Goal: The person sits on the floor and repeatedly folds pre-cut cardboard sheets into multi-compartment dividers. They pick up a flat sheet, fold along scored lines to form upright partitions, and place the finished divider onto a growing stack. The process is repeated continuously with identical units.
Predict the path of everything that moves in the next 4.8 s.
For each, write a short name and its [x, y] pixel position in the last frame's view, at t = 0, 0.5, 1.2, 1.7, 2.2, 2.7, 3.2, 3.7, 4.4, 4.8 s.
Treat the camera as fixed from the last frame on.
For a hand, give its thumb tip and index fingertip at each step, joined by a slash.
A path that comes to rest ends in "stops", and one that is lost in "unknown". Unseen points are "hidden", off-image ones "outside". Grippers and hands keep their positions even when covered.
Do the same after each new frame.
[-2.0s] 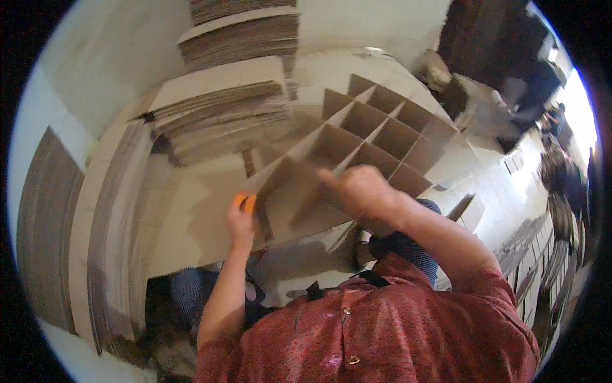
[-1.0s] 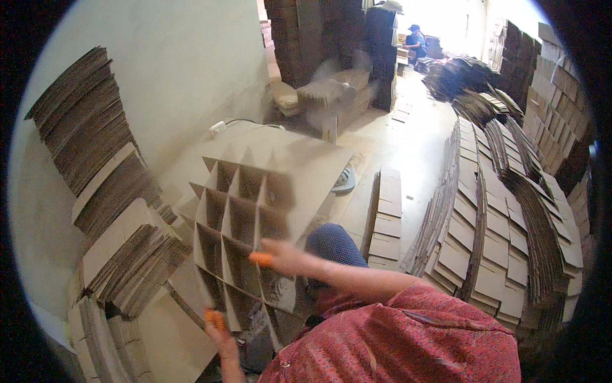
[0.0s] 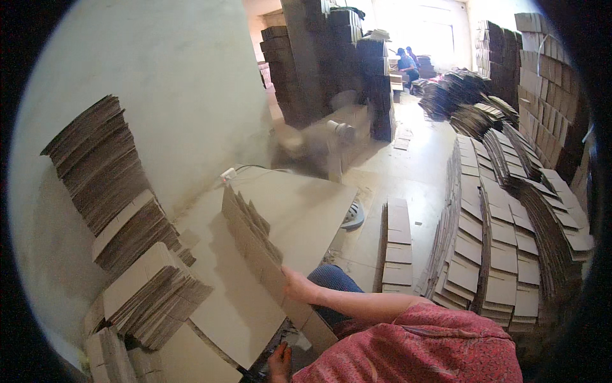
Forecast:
cardboard grid divider: [268, 259] [348, 202] [400, 231] [396, 236] [378, 244] stops
short slotted cardboard strip: hidden hidden hidden hidden hidden [131, 275] [129, 279] [225, 300] [243, 295] [246, 298]
left hand: [286, 345]/[283, 339] [294, 357]/[293, 355] [296, 372]/[294, 367] [296, 377]/[296, 374] [301, 373]/[301, 369] [158, 287]/[138, 272] [141, 270]/[141, 265] [234, 352]/[217, 338] outside outside
right hand: [288, 286]/[282, 275] [364, 225]/[370, 195] [398, 252]/[407, 239] [398, 252]/[402, 251] [375, 271]/[380, 265] [327, 246]/[323, 238] [308, 273]/[303, 270] [285, 299]/[282, 292] [293, 290]/[289, 292] [291, 298]/[287, 299]

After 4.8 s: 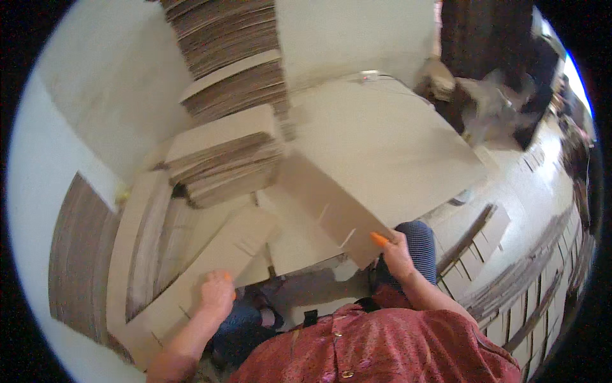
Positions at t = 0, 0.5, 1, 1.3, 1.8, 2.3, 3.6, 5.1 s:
short slotted cardboard strip: [333, 209] [336, 207] [318, 206] [289, 204] [305, 216] [294, 226] [297, 202] [305, 218]
bunch of long slotted cardboard strips: [201, 282] [188, 274] [232, 236] stops
long slotted cardboard strip: hidden hidden [211, 279] [282, 301] [303, 295] [295, 303] [316, 296] [317, 298]
long slotted cardboard strip: hidden hidden hidden hidden hidden hidden [259, 297] [280, 288]
left hand: [226, 288]/[222, 279] [218, 262]/[208, 260] [225, 252]/[223, 248] [295, 261]/[298, 244] [314, 264]/[317, 255] [231, 256]/[213, 248] [284, 231]/[280, 231] [272, 226]/[266, 227]
right hand: [373, 236]/[368, 235] [380, 238]/[375, 235] [379, 243]/[375, 239] [361, 233]/[358, 231] [366, 236]/[363, 232] [334, 231]/[332, 205] [365, 233]/[347, 205] [366, 243]/[343, 221]

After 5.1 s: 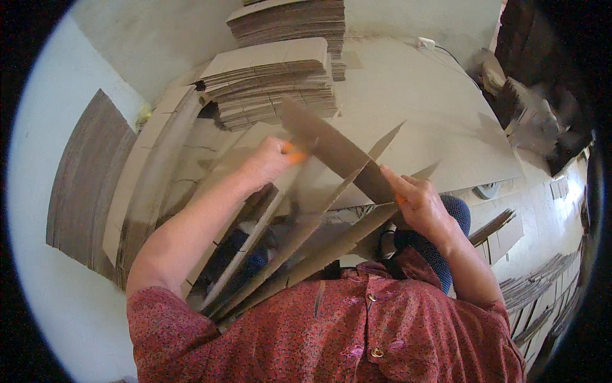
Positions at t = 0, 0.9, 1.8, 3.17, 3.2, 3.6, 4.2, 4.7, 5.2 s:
short slotted cardboard strip: [344, 155] [409, 120] hidden [444, 123] [444, 123] [444, 123] [444, 123] [441, 115] [431, 99]
long slotted cardboard strip: [339, 244] [375, 210] [386, 187] [386, 187] [386, 187] [386, 187] [386, 187] [405, 193] [392, 164]
long slotted cardboard strip: [311, 222] [360, 181] [396, 157] [396, 157] [396, 157] [396, 157] [396, 157] [382, 153] [360, 127]
long slotted cardboard strip: [263, 220] [337, 175] [331, 152] [331, 152] [331, 152] [331, 152] [331, 152] [328, 147] [322, 118]
short slotted cardboard strip: hidden [267, 52] [407, 82] [407, 128] [406, 129] [406, 131] [408, 141] [405, 133] [401, 113]
left hand: [305, 159]/[297, 160] [302, 74]/[288, 47] [372, 151]/[369, 133] [306, 155]/[307, 148] [306, 154]/[307, 147] [377, 156]/[369, 141] [371, 126]/[354, 113] [354, 122]/[341, 122] [296, 71]/[293, 56]
right hand: [401, 197]/[384, 167] [435, 133]/[423, 120] [471, 137]/[469, 125] [461, 176]/[460, 169] [459, 179]/[458, 173] [450, 187]/[450, 180] [451, 195]/[460, 170] [452, 186]/[445, 157] [446, 151]/[440, 128]

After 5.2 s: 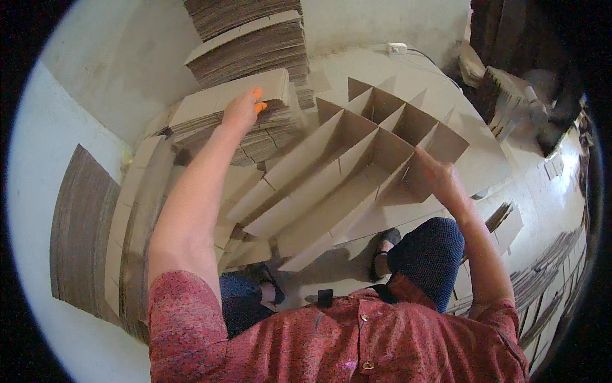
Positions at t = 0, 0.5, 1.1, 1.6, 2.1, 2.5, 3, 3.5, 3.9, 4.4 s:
long slotted cardboard strip: [368, 201] [362, 212] [362, 212] [362, 212] [362, 212] [362, 212] [377, 192] [360, 205] [345, 217] [345, 217]
long slotted cardboard strip: [325, 174] [315, 197] [315, 197] [315, 197] [315, 197] [315, 197] [330, 174] [313, 189] [300, 201] [300, 201]
long slotted cardboard strip: [292, 158] [289, 165] [284, 177] [284, 177] [284, 177] [284, 177] [297, 156] [282, 168] [271, 176] [271, 176]
short slotted cardboard strip: [229, 98] [313, 119] [346, 142] [348, 148] [353, 168] [352, 177] [354, 161] [349, 162] [343, 163] [343, 163]
short slotted cardboard strip: hidden hidden hidden hidden hidden [229, 104] [232, 108] [312, 152] [308, 174] [305, 188]
left hand: [262, 107]/[257, 90] [330, 153]/[336, 136] [274, 104]/[270, 96] [277, 109]/[277, 102] [297, 151]/[288, 140] [325, 194]/[318, 189] [261, 110]/[254, 98] [328, 201]/[336, 180] [253, 144]/[251, 135] [242, 167]/[235, 157]
right hand: [428, 171]/[420, 148] [409, 142]/[395, 140] [424, 195]/[422, 184] [420, 207]/[418, 197] [413, 205]/[416, 175] [418, 213]/[403, 188] [413, 189]/[403, 168] [382, 167]/[375, 161] [392, 211]/[387, 203] [383, 217]/[380, 205]

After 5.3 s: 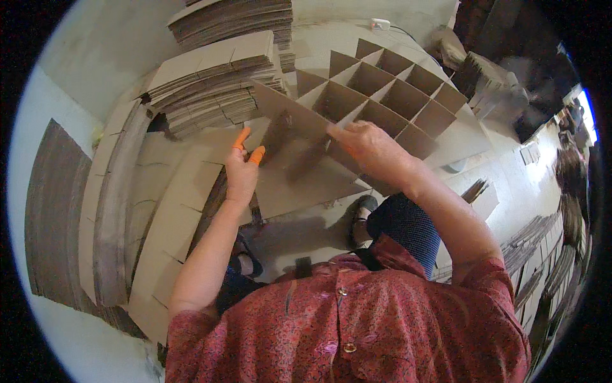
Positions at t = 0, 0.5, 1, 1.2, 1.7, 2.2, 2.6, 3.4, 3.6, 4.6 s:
cardboard grid divider: hidden [357, 108] [413, 133] [483, 127] [527, 206] [470, 224] [471, 206] stops
short slotted cardboard strip: hidden hidden hidden hidden hidden hidden [225, 51] [217, 40] [309, 103] [277, 113]
left hand: [262, 150]/[249, 133] [267, 141]/[265, 134] [344, 166]/[356, 157] [317, 181]/[324, 177] [309, 199]/[315, 195] [301, 198]/[306, 194] [251, 88]/[240, 65] [235, 47]/[239, 42] [326, 164]/[340, 144] [280, 181]/[278, 167]
right hand: [351, 150]/[330, 126] [395, 102]/[412, 81] [386, 160]/[386, 144] [445, 164]/[454, 138] [494, 216]/[511, 210] [455, 226]/[458, 227] [438, 208]/[445, 207] [422, 162]/[421, 147] [395, 161]/[380, 151] [370, 170]/[367, 165]

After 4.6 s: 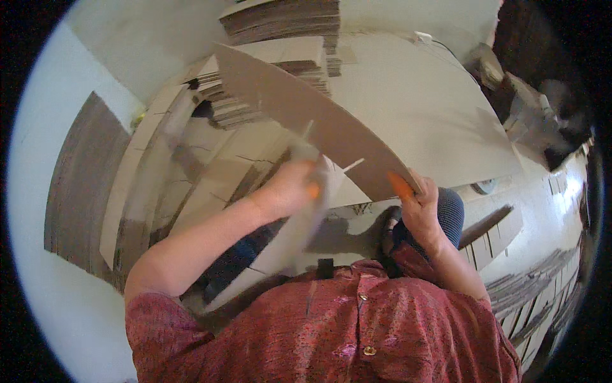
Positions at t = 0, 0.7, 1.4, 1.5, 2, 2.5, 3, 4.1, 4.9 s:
short slotted cardboard strip: [316, 120] [334, 160] [330, 156] [327, 150] [318, 128] [339, 165] [337, 150] [407, 109] [431, 94]
long slotted cardboard strip: [292, 235] [323, 240] [327, 253] [327, 252] [329, 240] [333, 251] [336, 248] [371, 197] [371, 193]
long slotted cardboard strip: hidden hidden [210, 214] [209, 209] [264, 221] [299, 227] [299, 232] [358, 181] [366, 169]
long slotted cardboard strip: hidden hidden hidden hidden hidden hidden [207, 203] [339, 162] [360, 142]
left hand: [312, 183]/[313, 170] [269, 187]/[246, 158] [240, 172]/[226, 178] [239, 166]/[224, 172] [308, 163]/[299, 164] [250, 178]/[236, 170] [229, 154]/[227, 154] [297, 65]/[289, 52] [287, 59]/[287, 57]
right hand: [397, 181]/[394, 177] [397, 192]/[405, 164] [386, 189]/[377, 167] [389, 189]/[378, 164] [386, 181]/[373, 152] [386, 179]/[370, 155] [395, 189]/[378, 160] [428, 116]/[418, 98] [410, 139]/[406, 125]

